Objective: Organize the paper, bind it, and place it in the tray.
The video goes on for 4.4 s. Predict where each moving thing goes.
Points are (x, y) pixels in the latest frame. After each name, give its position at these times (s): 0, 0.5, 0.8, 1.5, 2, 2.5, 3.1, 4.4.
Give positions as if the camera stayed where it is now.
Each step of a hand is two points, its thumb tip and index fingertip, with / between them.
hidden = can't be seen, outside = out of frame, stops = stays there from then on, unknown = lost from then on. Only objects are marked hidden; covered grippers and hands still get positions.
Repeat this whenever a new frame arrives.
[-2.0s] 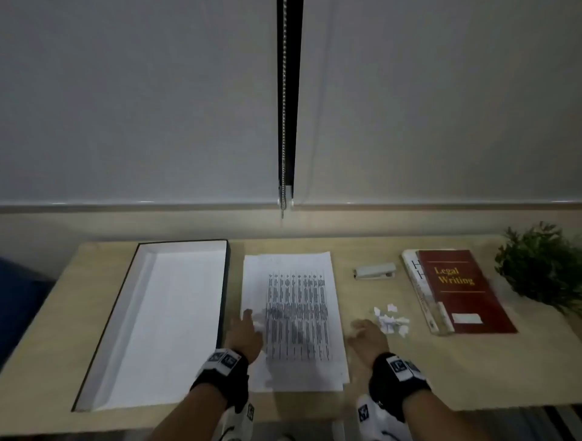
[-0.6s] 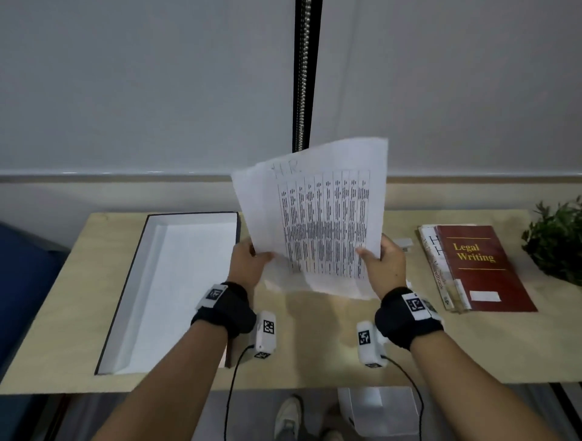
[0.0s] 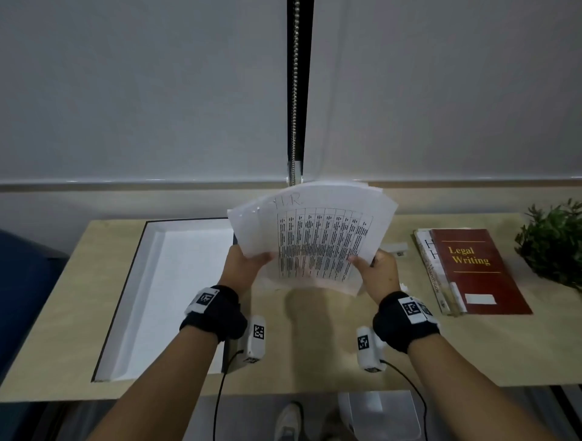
stack of printed paper sheets: (314, 238) (291, 213) (301, 217) (317, 207) (314, 248) (317, 252) (330, 252) (302, 250)
white stapler: (393, 248) (393, 248) (393, 248) hidden hidden hidden hidden (378, 251)
left hand: (273, 254)/(267, 242) (263, 229)/(256, 233) (279, 244)/(277, 249) (253, 226)/(253, 224) (262, 252)/(261, 252) (281, 220)/(283, 220) (286, 230)/(285, 217) (280, 222)/(280, 220)
right hand: (351, 256)/(350, 247) (365, 242)/(387, 235) (352, 252)/(349, 247) (374, 227)/(372, 220) (364, 258)/(366, 250) (359, 245)/(372, 208) (363, 242)/(360, 240) (375, 255)/(373, 245)

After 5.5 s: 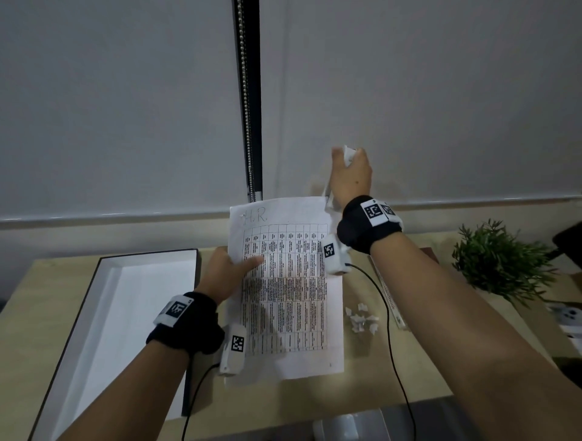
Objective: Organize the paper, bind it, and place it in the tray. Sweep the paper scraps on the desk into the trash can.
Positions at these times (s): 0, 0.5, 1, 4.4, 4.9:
stack of printed paper sheets: (285, 289) (272, 287) (260, 291) hidden hidden
white stapler: (340, 175) (324, 185) (334, 265) hidden (349, 273)
left hand: (260, 258)/(257, 259) (251, 257)/(247, 260) (238, 268)/(238, 265) unknown
right hand: (339, 144)/(344, 158) (321, 158)/(335, 162) (331, 269)/(331, 267) unknown

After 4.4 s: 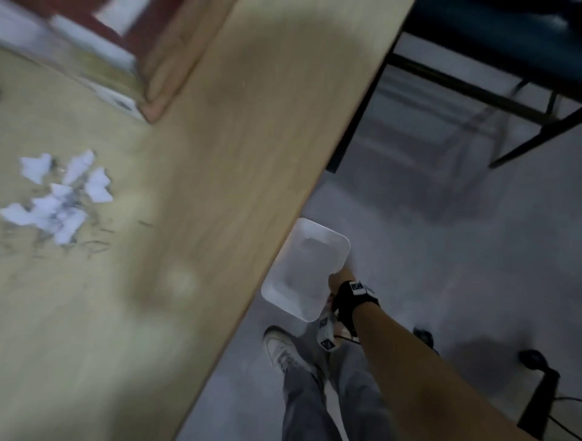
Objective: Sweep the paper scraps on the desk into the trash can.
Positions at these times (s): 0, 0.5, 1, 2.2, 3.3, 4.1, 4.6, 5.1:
pile of white paper scraps: (60, 198) (60, 198) (75, 188) (297, 290) (293, 304) (290, 304) (302, 289) (314, 281)

